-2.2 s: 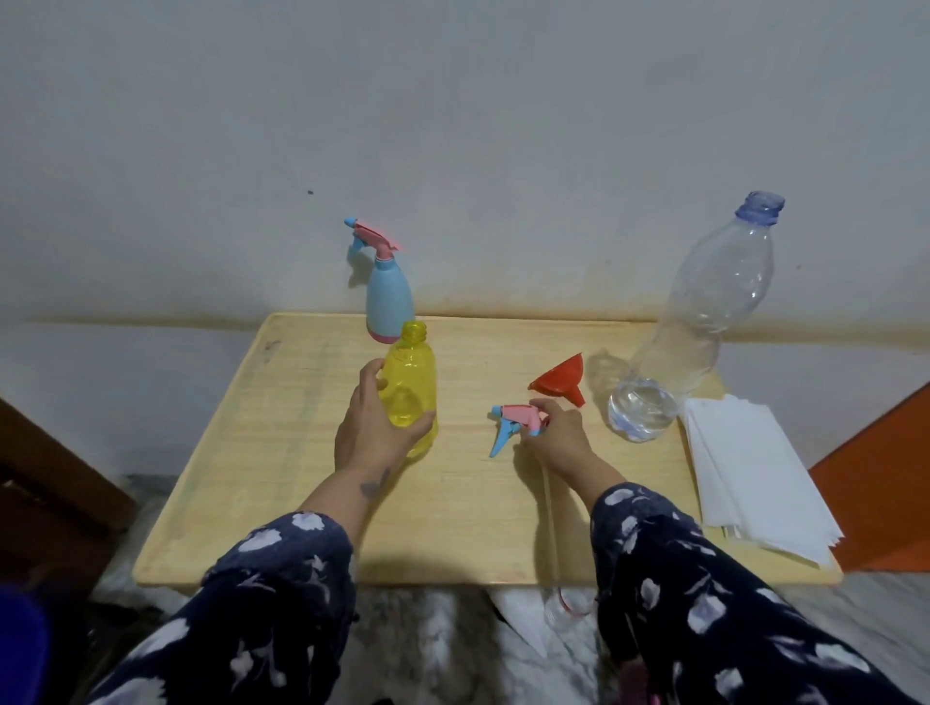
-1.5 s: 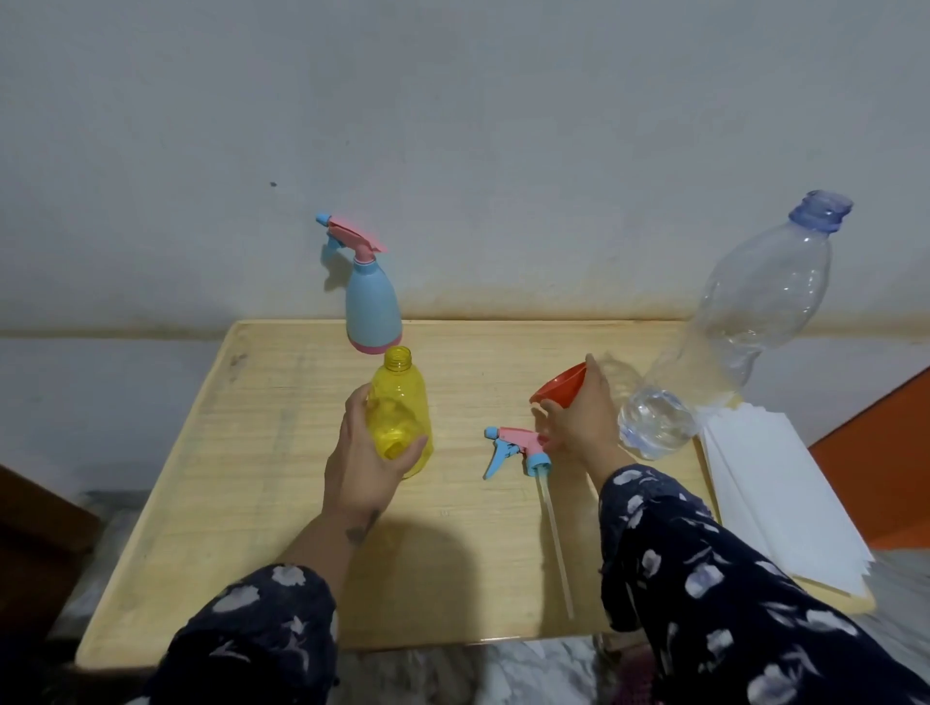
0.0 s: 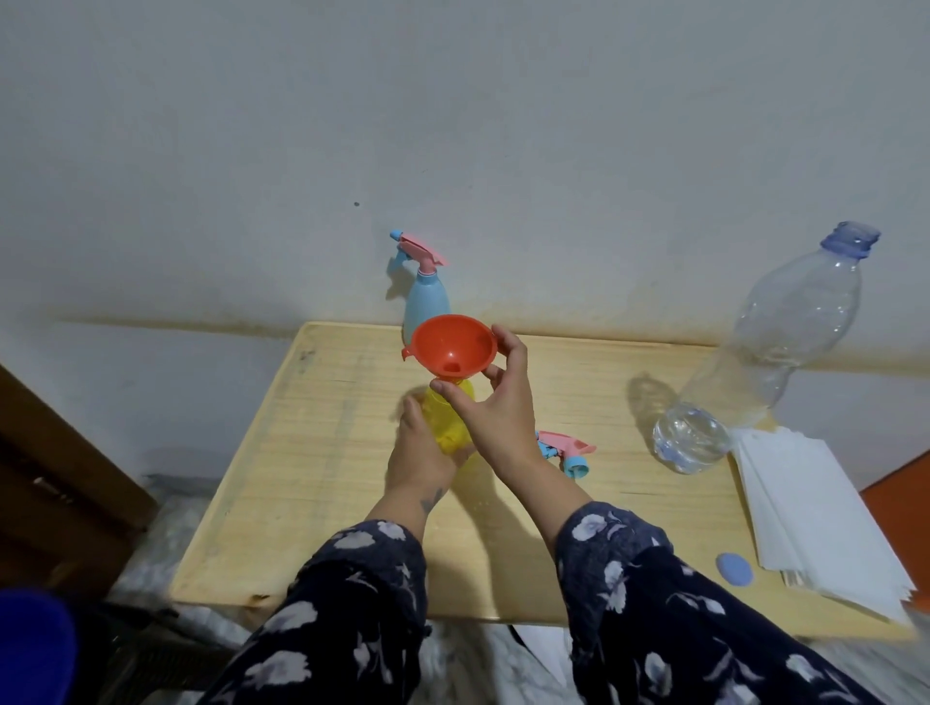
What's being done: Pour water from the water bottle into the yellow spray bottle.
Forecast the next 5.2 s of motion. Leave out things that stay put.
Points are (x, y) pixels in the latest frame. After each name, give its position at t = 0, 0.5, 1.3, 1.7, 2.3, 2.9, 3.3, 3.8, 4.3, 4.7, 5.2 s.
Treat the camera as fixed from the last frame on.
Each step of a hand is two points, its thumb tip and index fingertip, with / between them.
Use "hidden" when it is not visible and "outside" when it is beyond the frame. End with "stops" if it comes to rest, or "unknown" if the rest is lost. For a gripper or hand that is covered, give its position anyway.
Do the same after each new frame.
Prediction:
clear plastic water bottle: (767, 349) (767, 349) (701, 349) (609, 387) (637, 356) (667, 337) (676, 321) (680, 303) (684, 298) (643, 353) (682, 364)
right hand: (429, 384)/(487, 324) (661, 421)/(725, 400) (679, 338)/(766, 256) (584, 391)/(565, 289) (607, 348)/(533, 286) (629, 324)/(533, 284) (631, 315)/(530, 275) (631, 303)/(526, 269) (629, 300)/(528, 267) (611, 350)/(545, 279) (654, 359)/(707, 263)

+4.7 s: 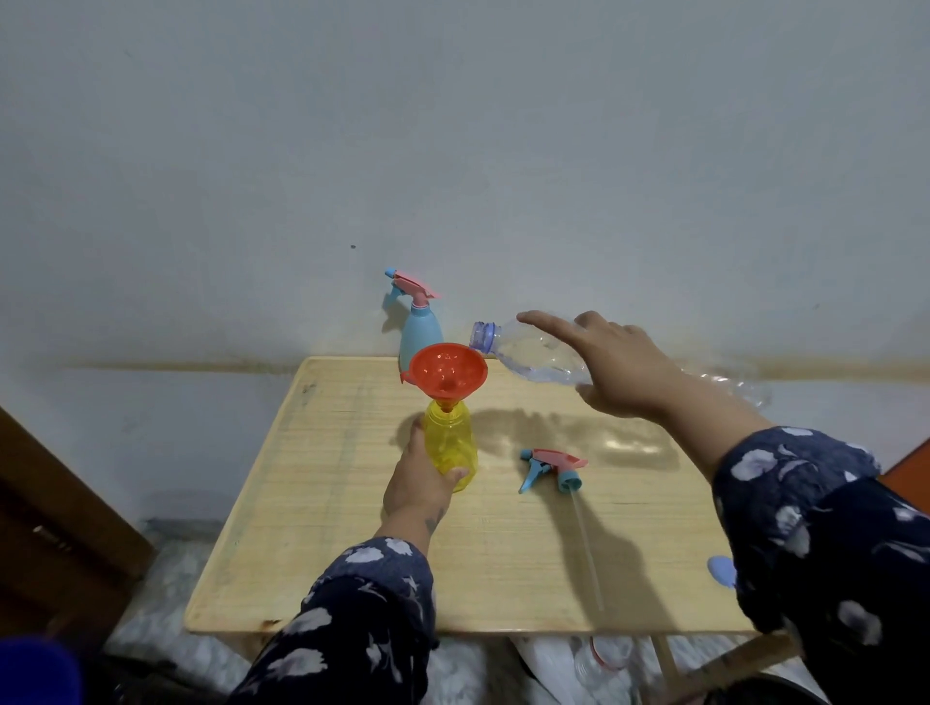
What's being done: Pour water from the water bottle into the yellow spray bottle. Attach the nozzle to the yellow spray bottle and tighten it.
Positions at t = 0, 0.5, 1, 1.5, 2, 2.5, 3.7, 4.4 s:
yellow spray bottle: (449, 442) (446, 443) (448, 443) (448, 441) (451, 441) (449, 447) (464, 420) (472, 412)
red funnel: (448, 372) (448, 372) (448, 372) (448, 372) (448, 372) (451, 372) (474, 329) (584, 400)
clear plastic water bottle: (618, 368) (656, 376) (712, 355) (717, 358) (730, 339) stops
left hand: (464, 465)/(418, 413) (462, 467)/(417, 414) (468, 469)/(424, 416) (467, 468)/(423, 416) (468, 467)/(424, 417) (463, 469)/(423, 415) (483, 437)/(448, 385) (491, 427)/(458, 383)
right hand: (590, 366)/(525, 306) (630, 373)/(667, 285) (680, 349)/(781, 293) (693, 354)/(790, 293) (644, 369)/(723, 314) (422, 403)/(483, 339) (449, 356)/(499, 295) (558, 390)/(615, 383)

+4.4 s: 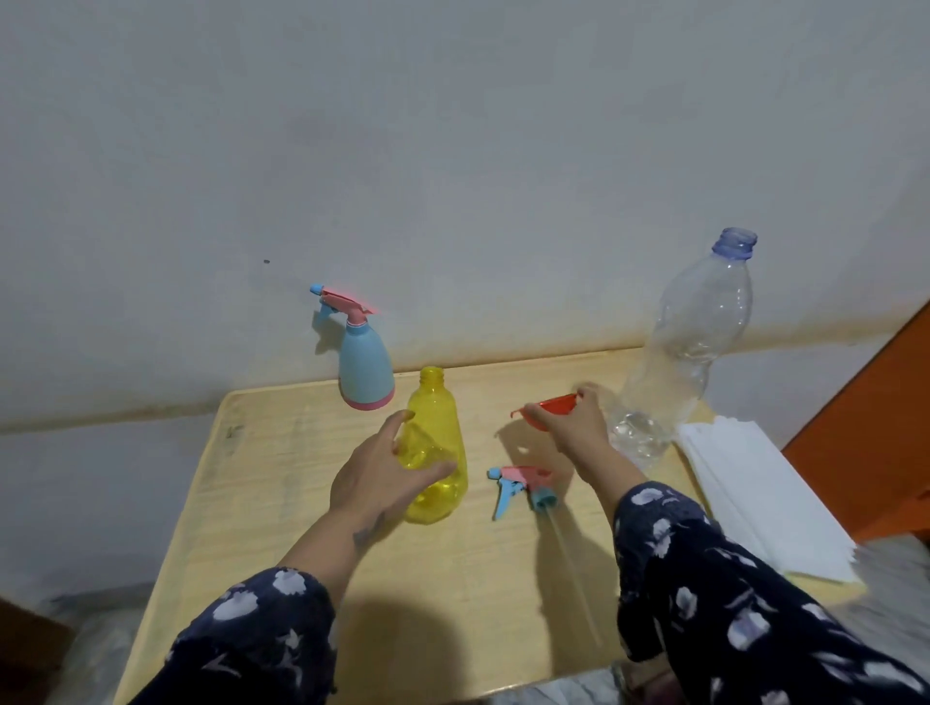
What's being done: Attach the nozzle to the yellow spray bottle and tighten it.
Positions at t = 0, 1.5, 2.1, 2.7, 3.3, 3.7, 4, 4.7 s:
yellow spray bottle: (433, 443) (463, 463) (487, 446) (495, 365) (530, 436) (545, 487) (529, 510) (475, 554)
pink and blue spray nozzle with tube: (523, 480) (548, 260) (579, 159) (514, 220) (553, 288) (557, 352) (547, 387) (503, 429)
red funnel: (551, 410) (559, 436) stops
left hand: (457, 460)/(412, 410) (488, 489)/(434, 423) (507, 475)/(459, 400) (524, 381)/(462, 322) (553, 455)/(518, 388) (579, 508)/(528, 435) (576, 533)/(499, 455) (515, 571)/(438, 491)
right hand: (523, 404)/(579, 387) (529, 290)/(564, 265) (554, 195)/(597, 171) (491, 256)/(533, 233) (528, 329)/(534, 272) (548, 389)/(521, 311) (530, 408)/(503, 353) (463, 457)/(465, 383)

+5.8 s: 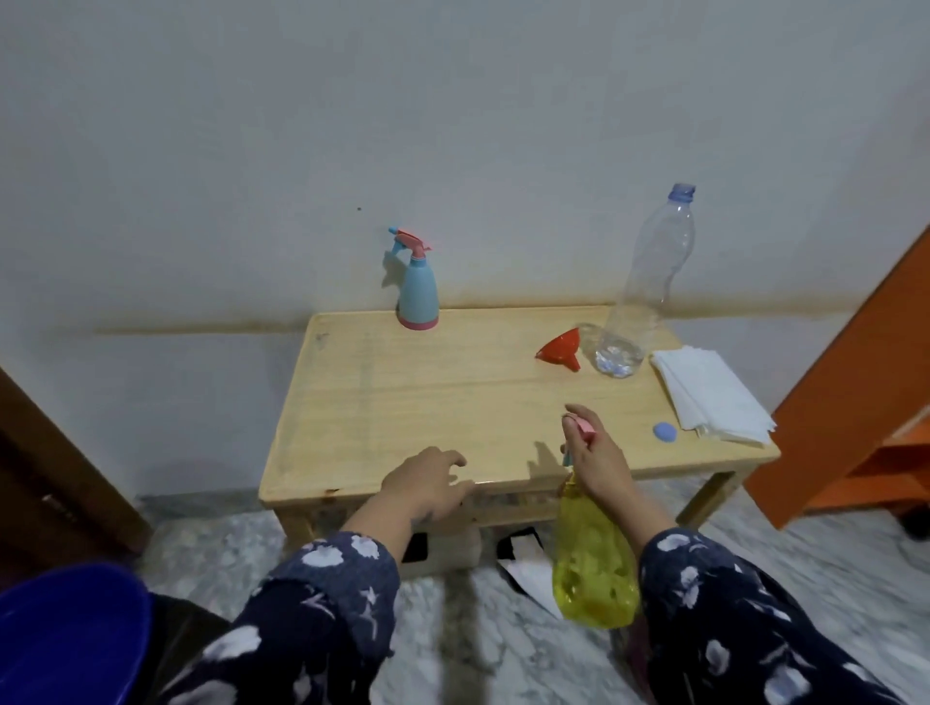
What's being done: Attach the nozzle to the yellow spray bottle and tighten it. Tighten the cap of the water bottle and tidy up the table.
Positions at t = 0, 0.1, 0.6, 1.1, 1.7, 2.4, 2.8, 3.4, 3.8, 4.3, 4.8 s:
yellow spray bottle: (591, 554) (602, 569) (561, 584) (488, 566) (437, 382) (475, 299) stops
pink and blue spray nozzle with tube: (581, 429) (594, 441) (528, 452) (461, 439) (423, 277) (472, 230) stops
blue bottle cap: (664, 432) (664, 432) (664, 432) (664, 432) (664, 432) hidden hidden hidden hidden (660, 433) (690, 341)
left hand: (474, 475)/(463, 462) (458, 468)/(451, 453) (431, 468)/(427, 452) (423, 458)/(411, 460) (461, 392)/(413, 358) (481, 302)/(461, 284) (485, 298)/(467, 281) (490, 312)/(471, 295) (568, 299)/(561, 284) (689, 255)/(640, 219) (686, 261)/(649, 218)
right hand: (566, 416)/(564, 408) (580, 427)/(576, 424) (512, 438)/(506, 435) (447, 425)/(443, 420) (409, 344)/(461, 301) (475, 286)/(482, 260) (483, 282)/(484, 259) (499, 291)/(501, 274) (587, 345)/(581, 334) (655, 437)/(651, 431) (687, 343)/(679, 333)

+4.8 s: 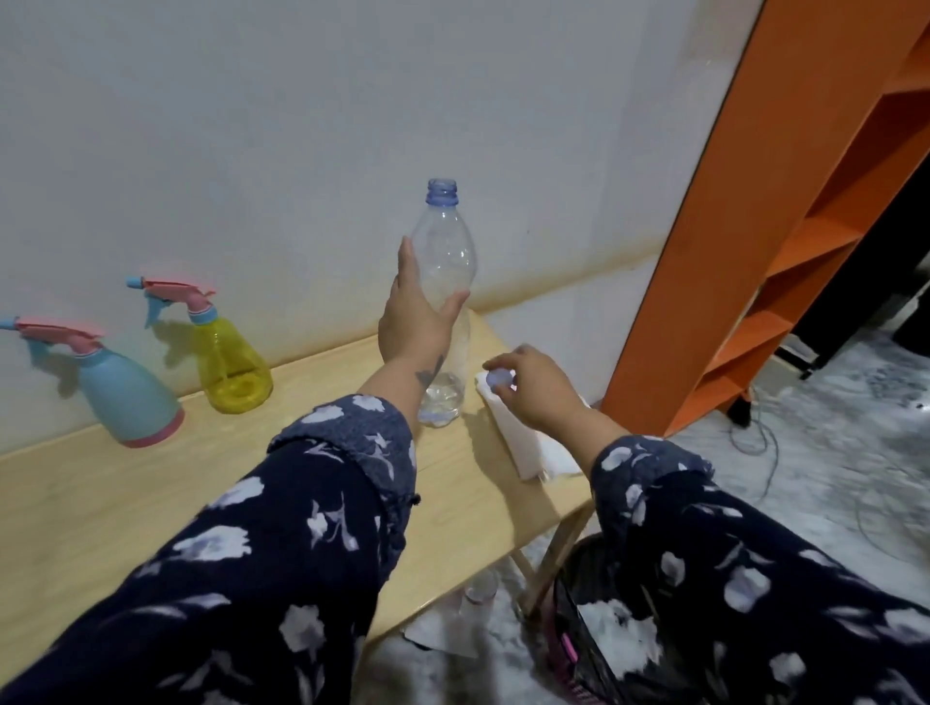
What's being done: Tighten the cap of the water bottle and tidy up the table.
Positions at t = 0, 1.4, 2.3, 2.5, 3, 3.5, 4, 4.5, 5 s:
red funnel: (360, 416) (360, 416) (360, 416) (360, 416) (360, 416) (377, 420) (365, 384) (385, 339) (413, 331)
clear plastic water bottle: (442, 298) (432, 309) (435, 312) (431, 311) (428, 310) (434, 306) (444, 300) (461, 235) (448, 222)
blue bottle cap: (500, 379) (435, 176) (437, 184) (426, 189) (426, 188) (420, 190) (422, 186) (454, 128) (448, 138)
left hand: (463, 284)/(401, 233) (448, 290)/(387, 241) (452, 294)/(390, 243) (448, 295)/(384, 243) (446, 350)/(382, 272) (366, 420)/(392, 383) (367, 401)/(370, 356) (404, 337)/(372, 319) (426, 330)/(401, 314)
right hand: (496, 385)/(486, 369) (408, 186)/(418, 175) (411, 196)/(432, 194) (406, 187)/(410, 177) (410, 249)/(446, 206) (405, 378)/(459, 304) (413, 373)/(467, 307) (438, 306)/(483, 245) (441, 292)/(473, 236)

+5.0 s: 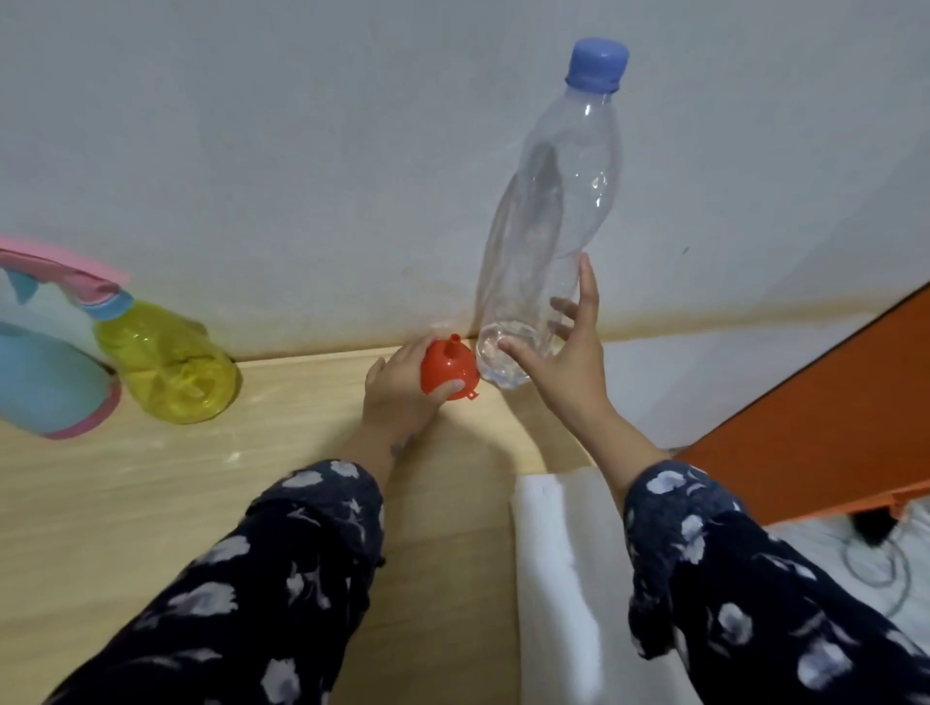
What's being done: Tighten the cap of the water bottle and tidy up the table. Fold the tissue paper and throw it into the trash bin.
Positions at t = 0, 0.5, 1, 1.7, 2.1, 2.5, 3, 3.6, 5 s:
clear plastic water bottle: (548, 225) (541, 247) stops
white tissue sheet: (581, 581) (581, 581) (581, 581) (633, 646) (629, 625) (617, 603) (624, 620) (534, 600) outside
left hand: (465, 376)/(439, 334) (452, 424)/(409, 373) (553, 643)/(552, 561) (570, 659)/(581, 586) (587, 631)/(576, 570) (597, 659)/(572, 566) (597, 659)/(573, 564) (489, 555)/(477, 538) outside
right hand: (501, 339)/(585, 258) (563, 427)/(586, 384) (587, 685)/(619, 626) (699, 662)/(699, 695) (654, 674)/(633, 682) (679, 644)/(686, 621) (664, 659)/(626, 621) (612, 599)/(536, 589) outside

